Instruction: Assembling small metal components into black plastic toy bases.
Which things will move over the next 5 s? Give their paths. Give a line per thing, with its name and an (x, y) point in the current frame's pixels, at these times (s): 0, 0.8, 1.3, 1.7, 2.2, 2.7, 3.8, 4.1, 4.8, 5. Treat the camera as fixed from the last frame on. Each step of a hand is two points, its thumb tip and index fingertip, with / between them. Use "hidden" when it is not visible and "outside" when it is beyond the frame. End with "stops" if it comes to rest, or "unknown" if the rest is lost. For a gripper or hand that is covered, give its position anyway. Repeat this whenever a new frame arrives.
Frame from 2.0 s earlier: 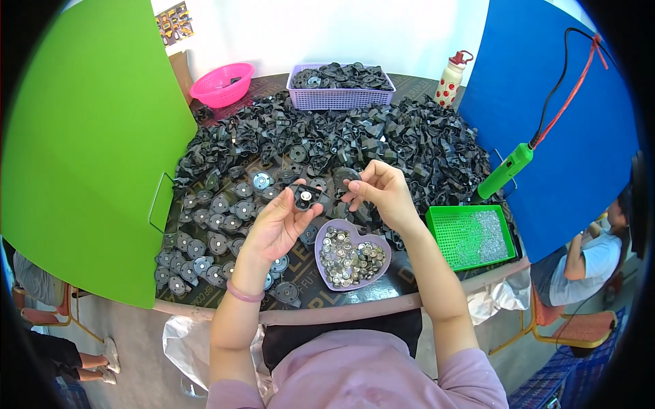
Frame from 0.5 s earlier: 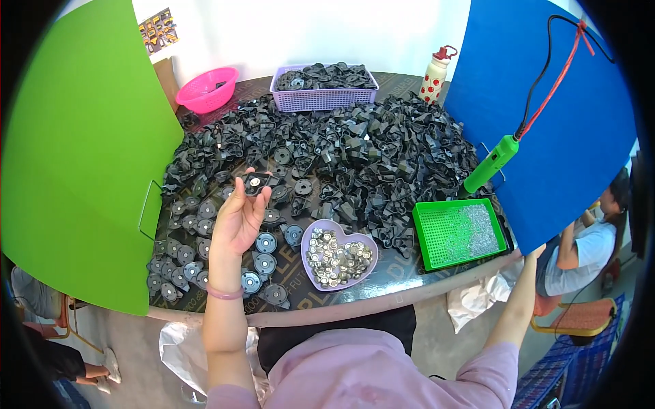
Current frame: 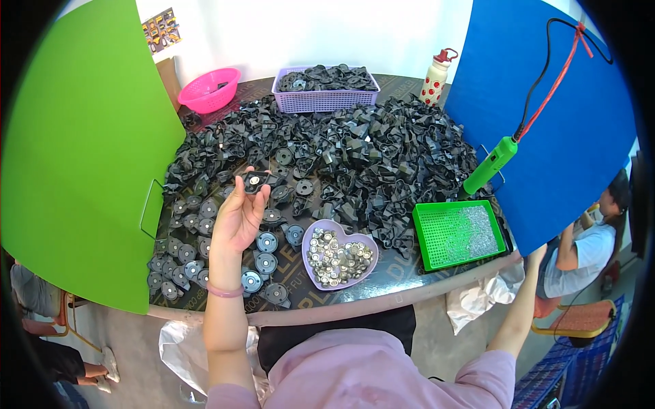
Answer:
black plastic toy base: (254, 181) (254, 182) (302, 208) (322, 227) (318, 226) (304, 173) (319, 187) (319, 187) (315, 188) (309, 190)
black round plastic cover: (304, 187) (302, 181) (340, 185) (325, 224) (319, 222) (304, 171) (319, 186) (319, 186) (315, 187) (309, 189)
black round plastic cover: (283, 156) (283, 156) (283, 156) (283, 156) (283, 156) (283, 156) (283, 156) (275, 126) (291, 132) (291, 132)
left hand: (236, 177)/(253, 167) (240, 177)/(258, 167) (282, 196)/(303, 191) (307, 208)/(324, 206) (310, 210)/(326, 209) (308, 172)/(300, 160) (292, 169)/(277, 156) (278, 128)/(271, 119) (313, 192)/(323, 178) (302, 196)/(311, 183)
right hand: (537, 237)/(543, 230) (309, 185)/(309, 184) (345, 195)/(355, 187) (333, 241)/(318, 217) (333, 239)/(322, 224) (363, 185)/(359, 185) (352, 194)/(352, 190) (356, 199)/(354, 188) (390, 167)/(383, 159) (385, 170)/(378, 168)

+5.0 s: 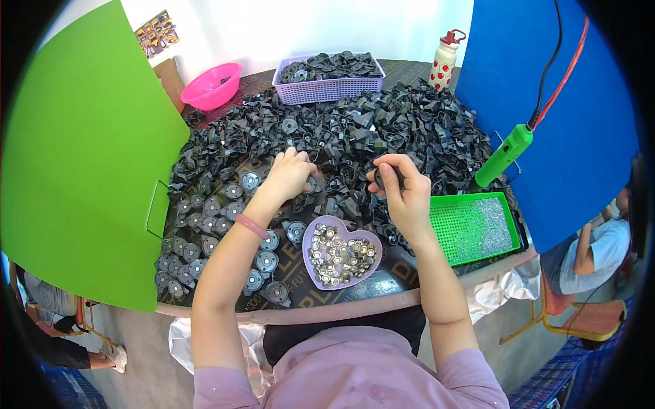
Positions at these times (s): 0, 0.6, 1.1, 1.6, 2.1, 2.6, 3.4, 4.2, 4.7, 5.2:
purple heart-shaped bowl of metal parts: (341, 255) (341, 255) (348, 258) (367, 272) stops
black plastic toy base: (312, 184) (296, 187) stops
black round plastic cover: (312, 183) (296, 186) stops
black round plastic cover: (388, 178) hidden hidden hidden hidden hidden (374, 189) (369, 182) (357, 180) (343, 210)
black plastic toy base: hidden hidden hidden hidden (317, 182) (327, 215) (328, 212) (329, 211) (336, 204) (341, 213)
small round metal insert: hidden hidden (350, 246) (352, 235) (359, 214) (348, 212) (330, 209) (332, 208) (338, 201) hidden
left hand: (305, 190)/(315, 177) (317, 232)/(320, 220) (311, 255)/(321, 241) (302, 209)/(302, 196) (316, 191)/(308, 183) (317, 202)/(338, 195) (311, 200)/(332, 191) (311, 203)/(330, 191) (323, 210)/(328, 190) (321, 207)/(335, 196)
right hand: (385, 163)/(377, 161) (346, 250)/(349, 251) (358, 240)/(359, 233) (361, 234)/(357, 232) (360, 208)/(361, 207) (339, 217)/(336, 210) (382, 174)/(368, 163) (369, 176)/(369, 170) (361, 190)/(373, 190) (341, 227)/(342, 193)

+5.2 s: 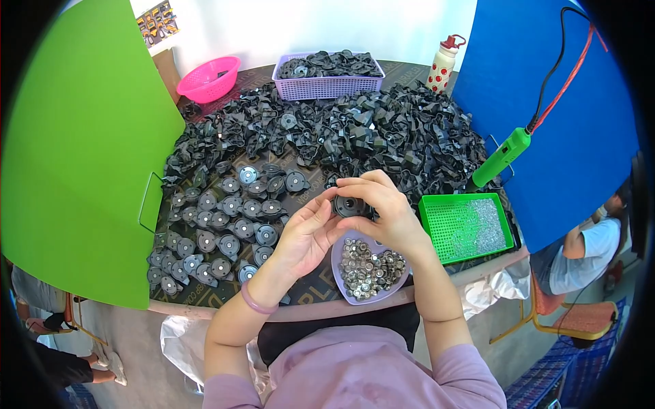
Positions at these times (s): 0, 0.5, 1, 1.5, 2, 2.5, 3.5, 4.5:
black round plastic cover: (350, 204) (347, 214) (304, 277) (298, 271) stops
black plastic toy base: (348, 208) (345, 216) (304, 278) (298, 272) stops
black round plastic cover: hidden hidden hidden hidden hidden (281, 145) (421, 158) hidden
black plastic toy base: hidden hidden hidden hidden hidden hidden (273, 142) (289, 168)
left hand: (325, 202)/(338, 191) (330, 208)/(333, 188) (307, 279)/(310, 261) (282, 157)/(277, 148) (313, 165)/(298, 154) (288, 143)/(288, 128) (268, 147)/(274, 135) (292, 172)/(292, 143)
right hand: (345, 222)/(347, 188) (336, 231)/(332, 193) (369, 189)/(367, 173) (332, 214)/(313, 198) (339, 212)/(330, 193) (378, 173)/(374, 162) (417, 156)/(416, 147) (364, 250)/(361, 244)

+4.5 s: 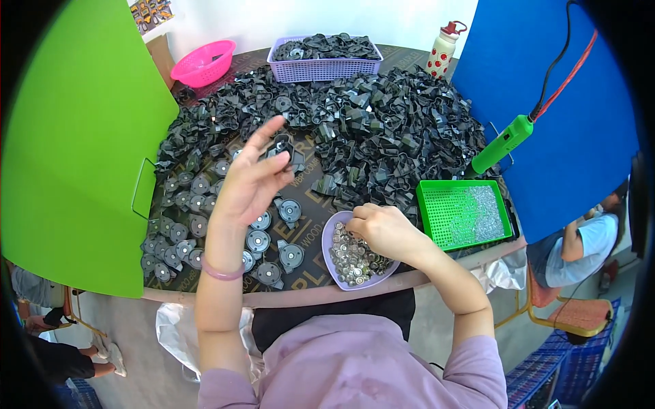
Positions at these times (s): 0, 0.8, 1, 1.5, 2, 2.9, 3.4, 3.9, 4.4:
black round plastic cover: hidden hidden (383, 216) (385, 218) (379, 202) (365, 170) (343, 201) (334, 198) (249, 144)
black plastic toy base: (280, 150) (290, 166) (312, 176) (318, 183) (323, 190) (327, 186) (339, 206) (333, 202) (249, 147)
small round metal insert: hidden (356, 232) (361, 219) (357, 230) (346, 214) (326, 183) (343, 201) (334, 197) hidden
left hand: (283, 155)/(284, 125) (274, 161)/(289, 144) (291, 166)/(307, 155) (298, 171)/(315, 160) (304, 177)/(331, 171) (311, 181)/(328, 163) (325, 194)/(343, 186) (328, 198)/(340, 183) (249, 139)/(252, 126)
right hand: (358, 235)/(356, 229) (367, 226)/(370, 222) (368, 220)/(372, 218) (360, 223)/(363, 221) (332, 185)/(331, 182) (365, 171)/(368, 152) (339, 186)/(339, 184) (333, 179)/(334, 180) (370, 159)/(366, 155)

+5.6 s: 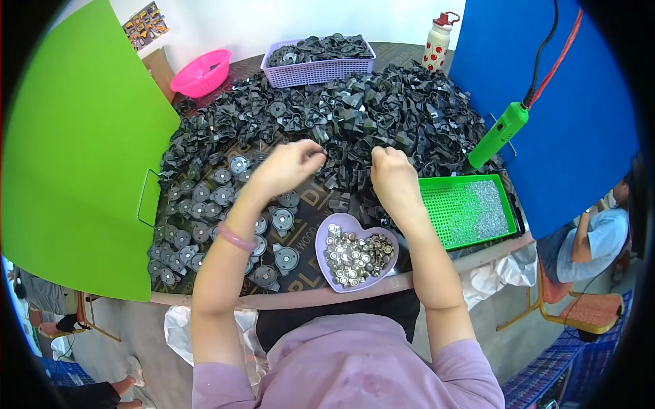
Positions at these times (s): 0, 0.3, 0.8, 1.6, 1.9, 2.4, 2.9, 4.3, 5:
black plastic toy base: (319, 156) (281, 174) (294, 192) (311, 205) (314, 209) (312, 205) (285, 184) (215, 163) (206, 163)
small round metal insert: hidden hidden hidden hidden (314, 208) (312, 203) (285, 181) (214, 162) (205, 161)
left hand: (321, 158)/(319, 153) (264, 161)/(287, 155) (271, 179)/(294, 173) (290, 192)/(312, 187) (298, 197)/(317, 192) (290, 192)/(311, 186) (262, 177)/(285, 168) (197, 171)/(206, 152) (188, 171)/(198, 152)
right hand: (376, 163)/(381, 163) (356, 237)/(360, 232) (364, 253)/(364, 248) (349, 222)/(347, 216) (327, 216)/(319, 209) (340, 188)/(334, 180) (348, 172)/(347, 162) (309, 137)/(294, 128) (328, 163)/(315, 148)

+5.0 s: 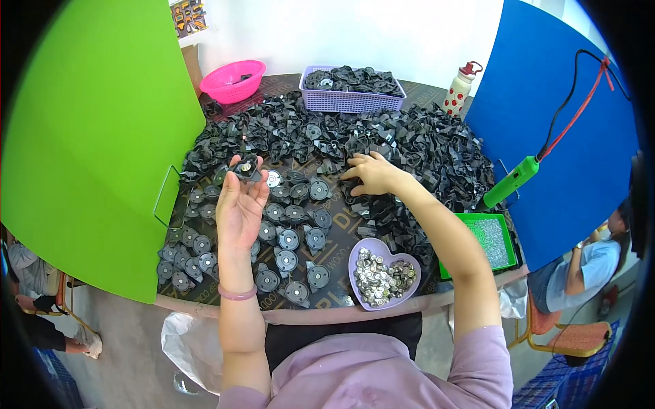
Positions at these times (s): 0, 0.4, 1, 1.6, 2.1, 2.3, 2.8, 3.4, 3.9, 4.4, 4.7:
black round plastic cover: (313, 132) (313, 132) (313, 132) (313, 132) (313, 132) (313, 132) (312, 131) (359, 165) (336, 215) stops
black plastic toy base: (246, 169) (243, 168) (246, 169) (201, 169) (199, 171) (202, 174) (218, 180) (318, 208) (332, 226) (333, 224) (337, 225)
small round metal insert: (246, 167) (243, 166) (246, 167) (201, 167) (199, 170) (202, 172) (218, 178) (318, 206) (335, 221) (338, 220) (341, 221)
left hand: (227, 173)/(238, 156) (225, 172)/(236, 156) (228, 173)/(239, 156) (187, 178)/(196, 159) (185, 180)/(193, 162) (185, 182)/(193, 165) (202, 187)/(209, 170) (295, 196)/(319, 189) (316, 212)/(333, 209) stops
right hand: (354, 189)/(343, 173) (372, 160)/(366, 152) (375, 190)/(367, 179) (405, 215)/(394, 208) (369, 194)/(364, 188) (363, 187)/(363, 183) (315, 134)/(311, 130) (355, 172)/(353, 168) (354, 235)/(348, 227) (365, 230)/(351, 221) (371, 231)/(356, 223)

